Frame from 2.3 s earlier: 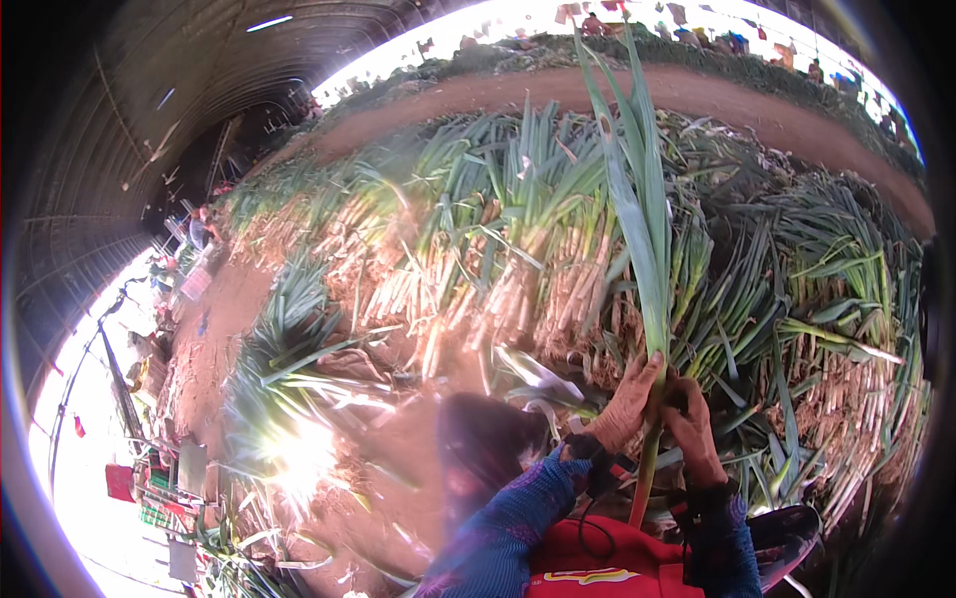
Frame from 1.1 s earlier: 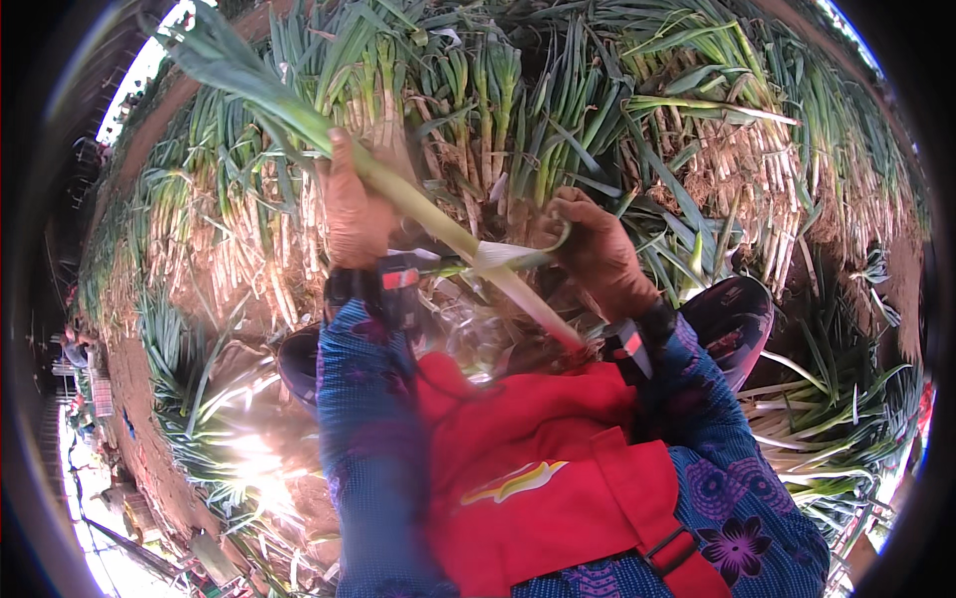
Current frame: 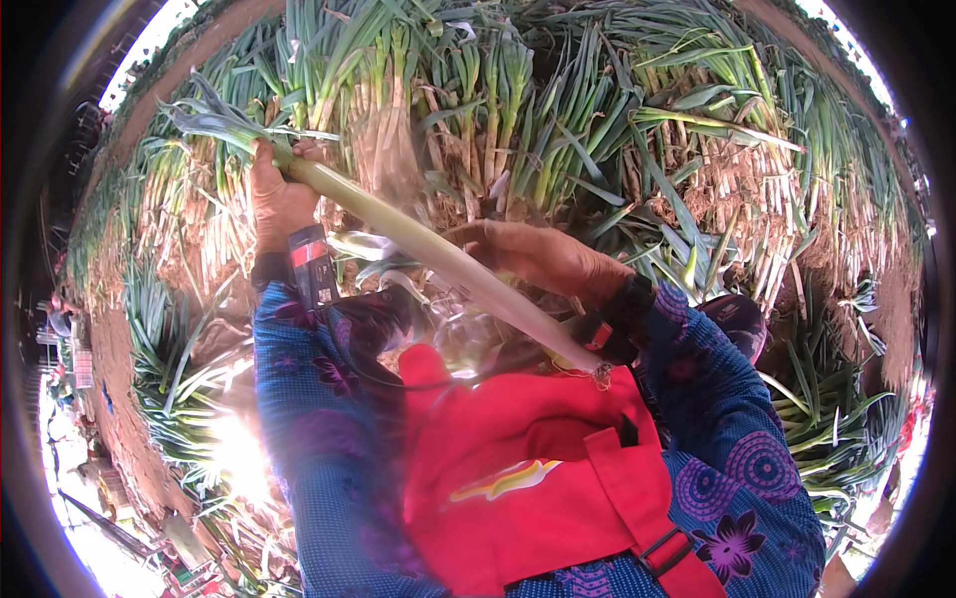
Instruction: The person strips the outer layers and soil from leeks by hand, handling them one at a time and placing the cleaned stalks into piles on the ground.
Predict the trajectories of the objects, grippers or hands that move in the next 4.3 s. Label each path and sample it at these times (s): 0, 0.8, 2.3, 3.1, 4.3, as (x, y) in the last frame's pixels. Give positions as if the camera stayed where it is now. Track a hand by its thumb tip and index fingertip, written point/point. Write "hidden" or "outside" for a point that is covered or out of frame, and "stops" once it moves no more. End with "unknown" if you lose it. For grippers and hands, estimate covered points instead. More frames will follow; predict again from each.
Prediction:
thick leek with broad leaves: (381, 218) (332, 224) (392, 232) (370, 249) (372, 221)
left hand: (259, 136)/(281, 138) (200, 227)/(217, 227) (297, 143)/(316, 153) (233, 167)/(272, 154) (293, 195)/(290, 190)
right hand: (490, 230)/(447, 252) (685, 240)/(656, 221) (537, 320)/(526, 317) (550, 282)/(539, 284) (533, 277)/(533, 266)

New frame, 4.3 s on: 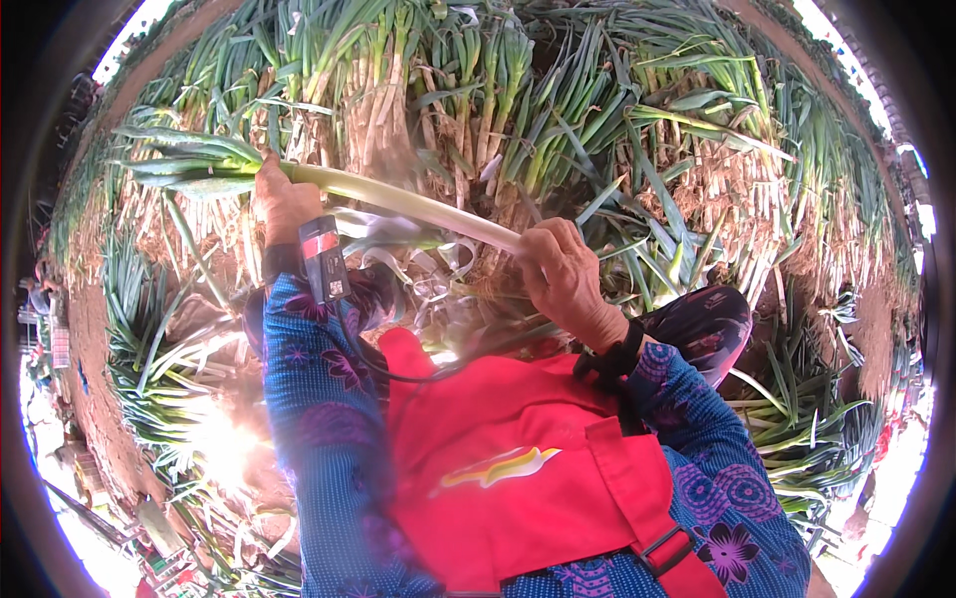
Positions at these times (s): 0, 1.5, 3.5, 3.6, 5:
thick leek with broad leaves: (366, 190) (349, 194) (154, 341) (164, 353) outside
left hand: (285, 162)/(281, 157) (312, 175)/(288, 181) (169, 347)/(188, 318) (146, 363)/(151, 327) outside
right hand: (529, 256)/(531, 244) (652, 220)/(653, 208) (346, 338)/(331, 313) (338, 364)/(342, 349) (475, 174)/(472, 164)

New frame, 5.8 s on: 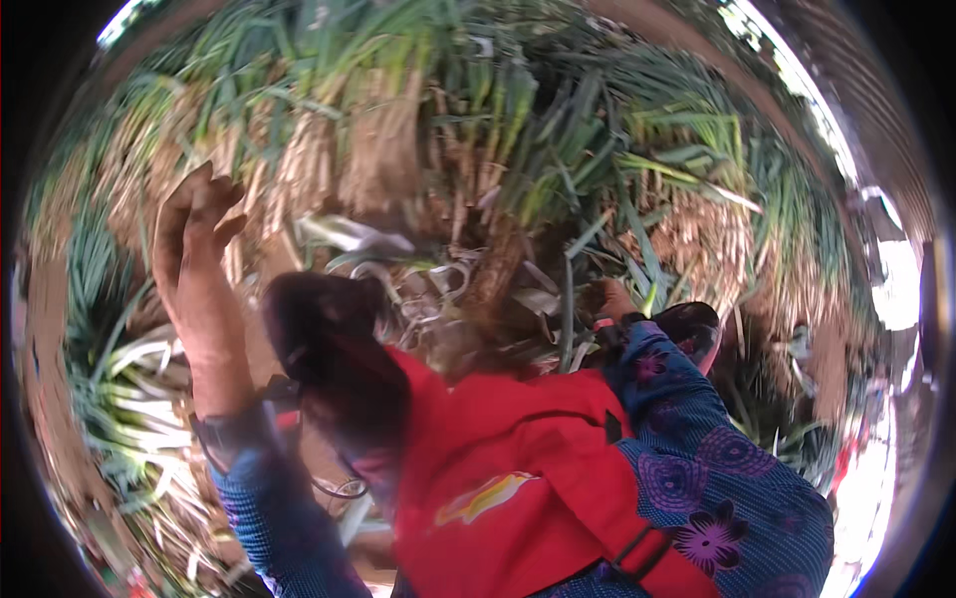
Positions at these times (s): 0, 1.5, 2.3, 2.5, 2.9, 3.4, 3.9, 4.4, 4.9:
slender leek: hidden (616, 268) (658, 164) (619, 127) (594, 122) (572, 139) (589, 135) (568, 144) (511, 127)
left hand: (201, 201)/(209, 178) (516, 238)/(514, 239) (647, 154)/(642, 164) (594, 110)/(596, 118) (568, 110)/(568, 112) (560, 128)/(566, 135) (593, 211)/(600, 222) (519, 247)/(487, 264) (510, 74)/(521, 99)
right hand: (587, 291)/(585, 278) (643, 302)/(623, 302) (687, 321)/(658, 305) (662, 284)/(630, 274) (647, 273)/(603, 279) (630, 265)/(591, 275) (647, 259)/(608, 263) (630, 251)/(595, 252) (586, 243)/(558, 235)

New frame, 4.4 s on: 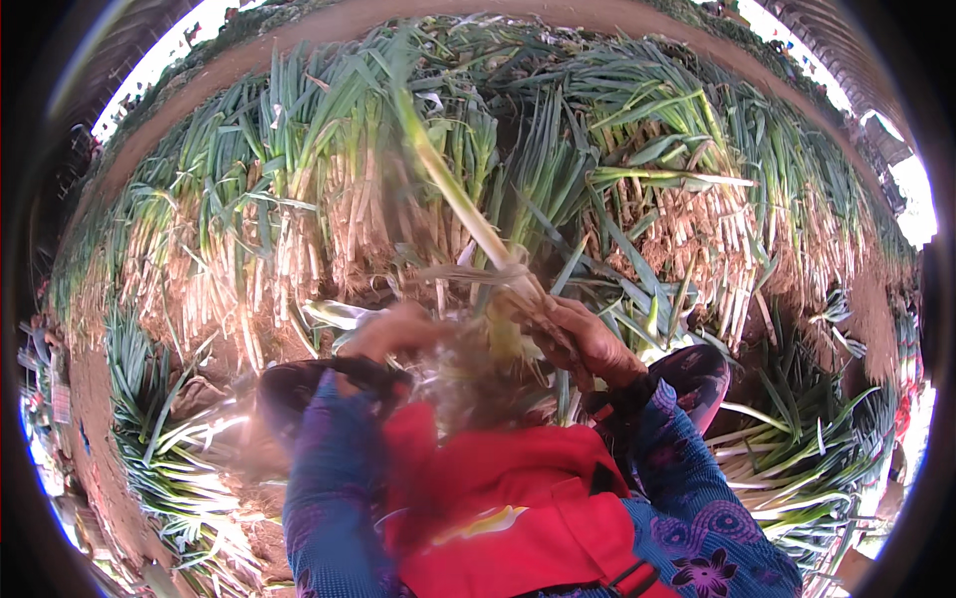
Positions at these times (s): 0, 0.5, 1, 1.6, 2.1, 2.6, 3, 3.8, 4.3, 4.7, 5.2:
slender leek: (466, 212) (409, 216) (403, 228) (340, 282) (309, 312) (314, 276) (404, 245) (417, 271) (427, 236) (422, 239) (410, 245)
peeled outer leek sheath: hidden hidden (497, 278) (507, 313) (588, 329) (573, 309) (572, 304) (567, 289) stops
left hand: (465, 317)/(446, 336) (391, 167)/(411, 186) (365, 185)/(387, 197) (279, 236)/(297, 248) (219, 283)/(239, 291) (260, 248)/(285, 248) (418, 249)/(424, 244) (411, 249)/(420, 249) (397, 214)/(421, 202) (393, 207)/(417, 192) (378, 216)/(403, 200)
right hand: (555, 301)/(526, 309) (515, 302)/(496, 296) (503, 273)/(477, 273) (523, 286)/(515, 290) (672, 275)/(654, 281) (608, 294)/(615, 289) (441, 243)/(432, 215) (673, 211)/(668, 210) (496, 309)/(486, 306) (488, 312)/(477, 305) (484, 316)/(477, 308)

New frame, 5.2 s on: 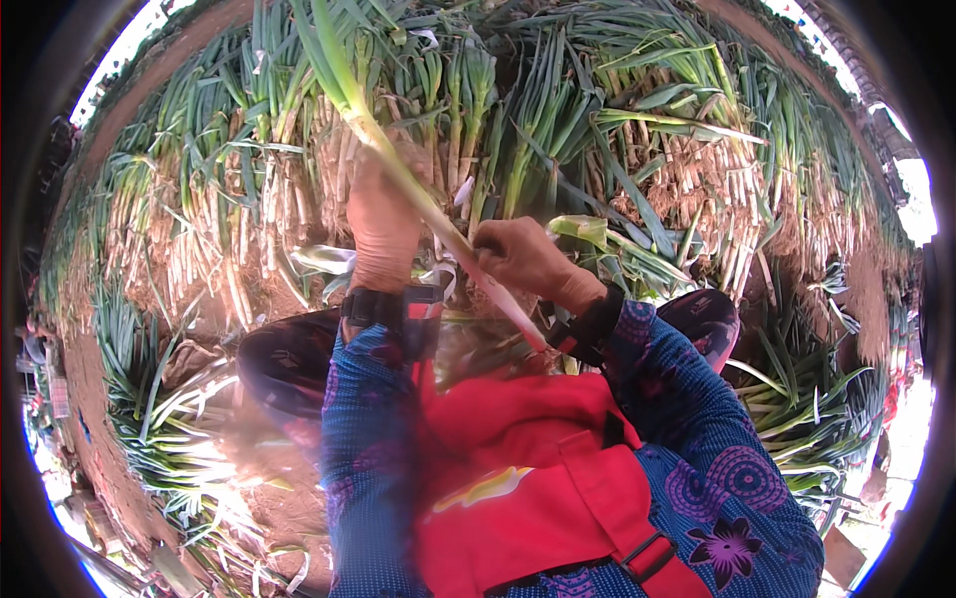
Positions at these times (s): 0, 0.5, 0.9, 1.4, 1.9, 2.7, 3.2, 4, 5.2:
slender leek: (406, 179) (372, 189) (308, 230) (376, 190) (383, 196) (380, 199) (332, 214) (318, 211) (387, 127)
left hand: (371, 147)/(399, 131) (306, 154)/(341, 136) (223, 194)/(241, 180) (325, 153)/(358, 140) (336, 158)/(368, 145) (326, 158)/(362, 147) (266, 173)/(293, 158) (237, 157)/(257, 150) (335, 100)/(364, 87)
right hand: (488, 255)/(480, 247) (524, 206)/(516, 212) (650, 212)/(648, 217) (465, 256)/(465, 242) (467, 267)/(476, 261) (474, 242)/(467, 245) (523, 232)/(511, 235) (500, 315)/(484, 312) (447, 231)/(441, 219)

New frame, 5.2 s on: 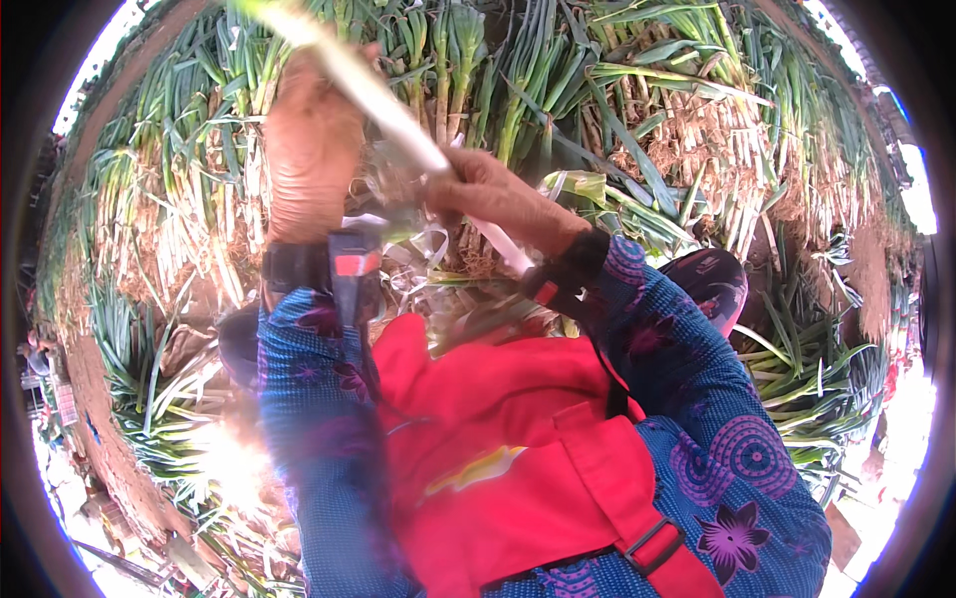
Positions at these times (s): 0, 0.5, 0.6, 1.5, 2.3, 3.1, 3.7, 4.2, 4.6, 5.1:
slender leek: (358, 82) (653, 98) (672, 105) (692, 126) (661, 136) (646, 146) (638, 142) (656, 122) (665, 132) (671, 111)
left hand: (300, 60)/(332, 44) (555, 258)/(562, 224) (565, 255)/(571, 226) (591, 251)/(583, 229) (561, 241)/(553, 222) (541, 256)/(551, 249) (507, 234)/(503, 214) (536, 261)/(543, 253) (536, 259)/(546, 263) (535, 254)/(548, 230)
right hand: (430, 188)/(424, 177) (680, 50)/(649, 49) (702, 59)/(676, 56) (721, 88)/(694, 83) (682, 94)/(668, 104) (655, 109)/(647, 122) (665, 102)/(654, 109) (678, 91)/(658, 93) (703, 97)/(688, 96) (692, 92)/(670, 89)

